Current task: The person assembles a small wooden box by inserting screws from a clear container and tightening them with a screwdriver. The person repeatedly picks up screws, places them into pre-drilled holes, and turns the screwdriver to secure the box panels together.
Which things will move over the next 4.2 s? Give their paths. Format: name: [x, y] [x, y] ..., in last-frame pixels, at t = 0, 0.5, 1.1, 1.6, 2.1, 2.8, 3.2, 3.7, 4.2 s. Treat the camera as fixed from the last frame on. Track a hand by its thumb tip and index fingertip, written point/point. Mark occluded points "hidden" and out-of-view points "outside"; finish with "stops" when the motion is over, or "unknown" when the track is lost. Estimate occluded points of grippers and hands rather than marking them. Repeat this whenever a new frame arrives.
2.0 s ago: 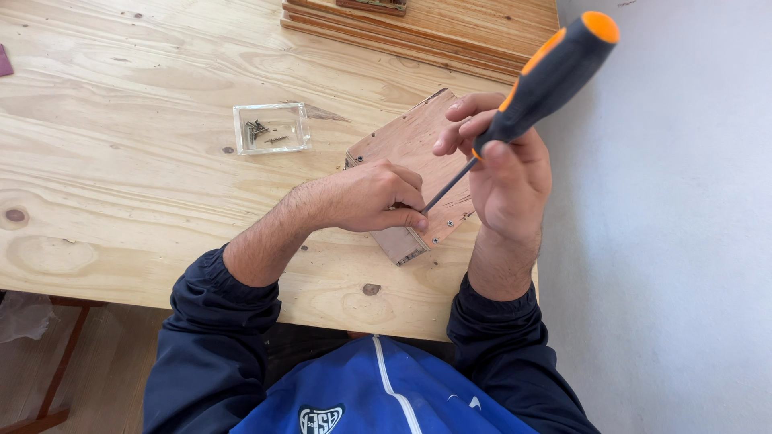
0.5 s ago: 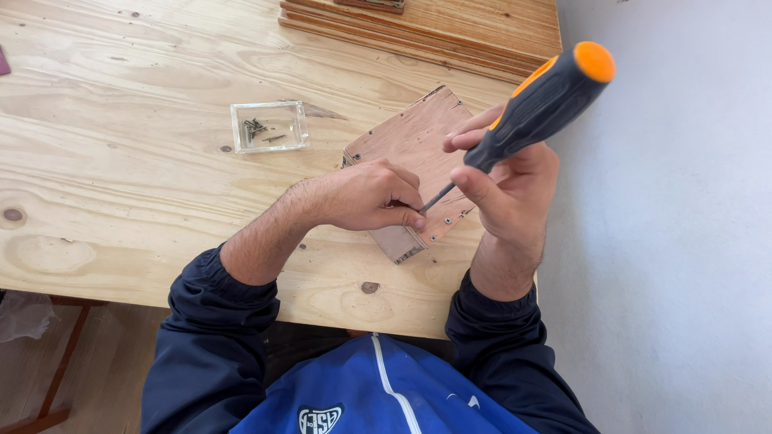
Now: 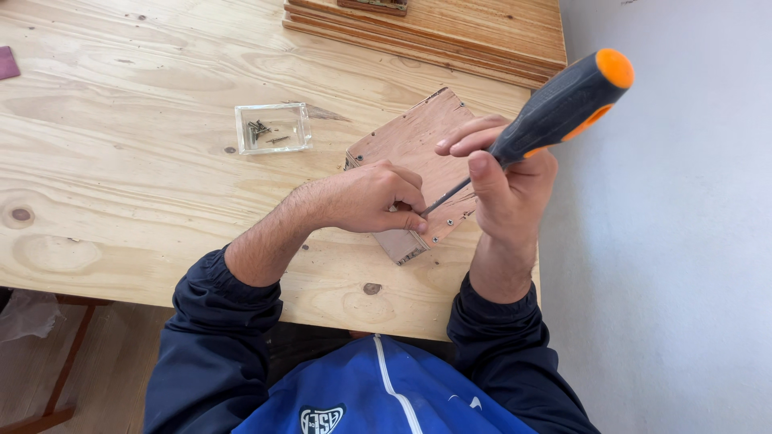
black and orange screwdriver: [526, 135] [526, 139] [520, 159] [513, 123] [500, 120] [500, 132] [507, 162] [504, 143] [607, 199]
small metal screw: [421, 216] [419, 217] [417, 219] [415, 221] [414, 221] [400, 225] [402, 225] [397, 229] [455, 202]
left hand: [425, 228]/[419, 223] [424, 231]/[410, 221] [420, 232]/[415, 224] [406, 227]/[404, 219] [406, 227]/[405, 220] [406, 228]/[405, 218] [406, 225]/[410, 219] [406, 227]/[407, 219] [367, 138]/[369, 113]
right hand: [476, 169]/[447, 155] [593, 109]/outside [613, 74]/[579, 80] [590, 29]/[571, 19] [569, 24]/[531, 38] [580, 51]/[550, 51] [626, 117]/[559, 146] [609, 64]/[560, 70] [698, 156]/[698, 129]

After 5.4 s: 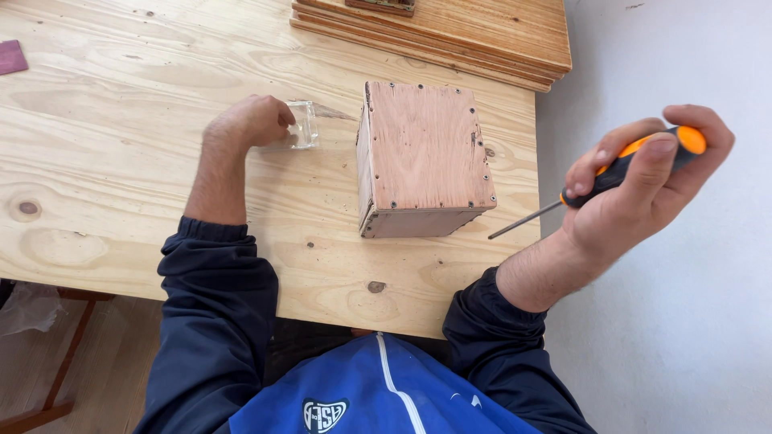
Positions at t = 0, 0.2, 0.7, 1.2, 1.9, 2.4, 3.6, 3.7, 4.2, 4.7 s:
black and orange screwdriver: [601, 181] [578, 175] [559, 170] [551, 155] [587, 148] [594, 153] [591, 155] [594, 158] [661, 230] [656, 218]
small plywood box: [422, 159] [422, 159] [422, 159] [422, 161] [440, 160] stops
small metal screw: hidden hidden hidden hidden [388, 132] hidden hidden hidden [463, 203] [470, 202]
left hand: [280, 126]/[291, 121] [284, 137]/[295, 141] [325, 112]/[324, 109] [344, 119]/[355, 113] [386, 130]/[393, 122] [453, 198]/[472, 207] [469, 214]/[471, 209] [472, 212]/[471, 211] [457, 204]/[459, 200] [464, 208]/[454, 201]
right hand: [679, 136]/[668, 124] [629, 125]/[624, 115] [611, 117]/[599, 107] [581, 99]/[584, 89] [647, 106]/[634, 105] [656, 116]/[643, 113] [646, 115]/[634, 112] [651, 121]/[639, 117] outside outside

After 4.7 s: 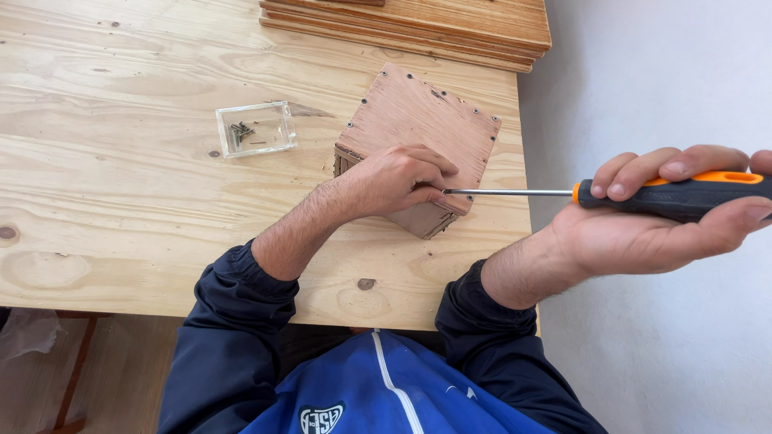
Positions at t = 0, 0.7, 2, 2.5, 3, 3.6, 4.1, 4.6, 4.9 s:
black and orange screwdriver: [627, 194] [561, 106] [552, 80] [543, 77] [529, 71] [545, 75] [546, 75] [544, 50] [536, 58]
right hand: [767, 217]/[747, 152] [662, 79]/[654, 23] outside/[606, 8] outside/[604, 25] outside outside outside outside outside

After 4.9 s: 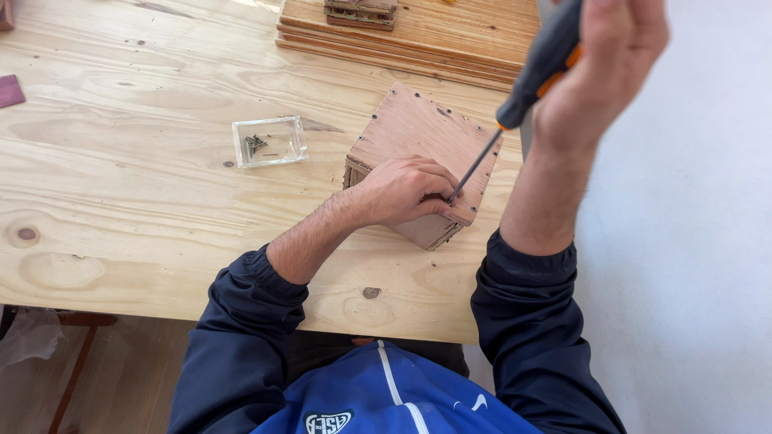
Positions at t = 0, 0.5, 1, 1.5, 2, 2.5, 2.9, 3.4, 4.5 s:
black and orange screwdriver: [532, 82] [538, 81] [530, 77] [530, 76] [538, 84] [525, 82] [532, 80] [542, 92] [550, 86]
right hand: outside outside/[562, 33] outside outside outside outside/[543, 6] outside outside/[587, 35] outside/[590, 13]

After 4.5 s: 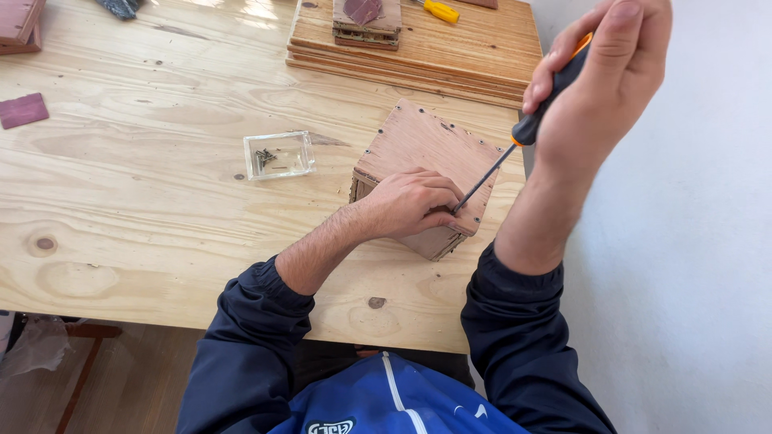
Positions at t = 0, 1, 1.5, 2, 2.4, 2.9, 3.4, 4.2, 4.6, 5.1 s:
black and orange screwdriver: [546, 102] [548, 111] [542, 112] [546, 120] [521, 104] [523, 100] [532, 107] [540, 113] [541, 103] [535, 103]
right hand: [629, 7]/[582, 37] [618, 19]/[590, 42] [615, 30]/[576, 50] [644, 75]/[604, 86] [566, 12]/[565, 30] [575, 14]/[549, 23] [584, 32]/[563, 43] [609, 19]/[595, 38] [593, 17]/[580, 22] [585, 18]/[571, 26]

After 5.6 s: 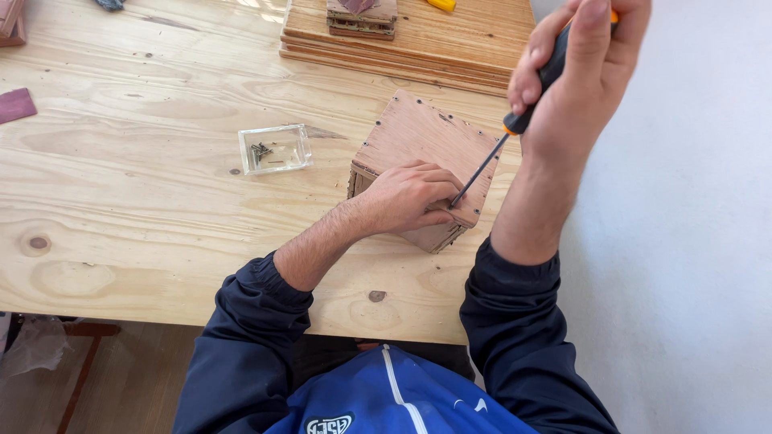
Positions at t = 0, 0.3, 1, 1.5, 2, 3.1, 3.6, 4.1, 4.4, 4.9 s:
black and orange screwdriver: [538, 94] [546, 117] [539, 122] [556, 125] [537, 136] [549, 150] [565, 150] stops
left hand: [452, 221]/[452, 202] [451, 222]/[452, 203] [450, 220]/[454, 201] [450, 220]/[452, 199] [279, 114]/[275, 119] [277, 151]/[279, 146] [288, 124]/[303, 116] [386, 171]/[404, 154] [383, 179]/[392, 178] [381, 174]/[379, 175]
right hand: [597, 10]/[574, 19] [612, 37]/[588, 56] [620, 90]/[594, 81] [636, 47]/[621, 55] [596, 87]/[587, 69] [571, 128]/[559, 103] [608, 123]/[585, 105] stops

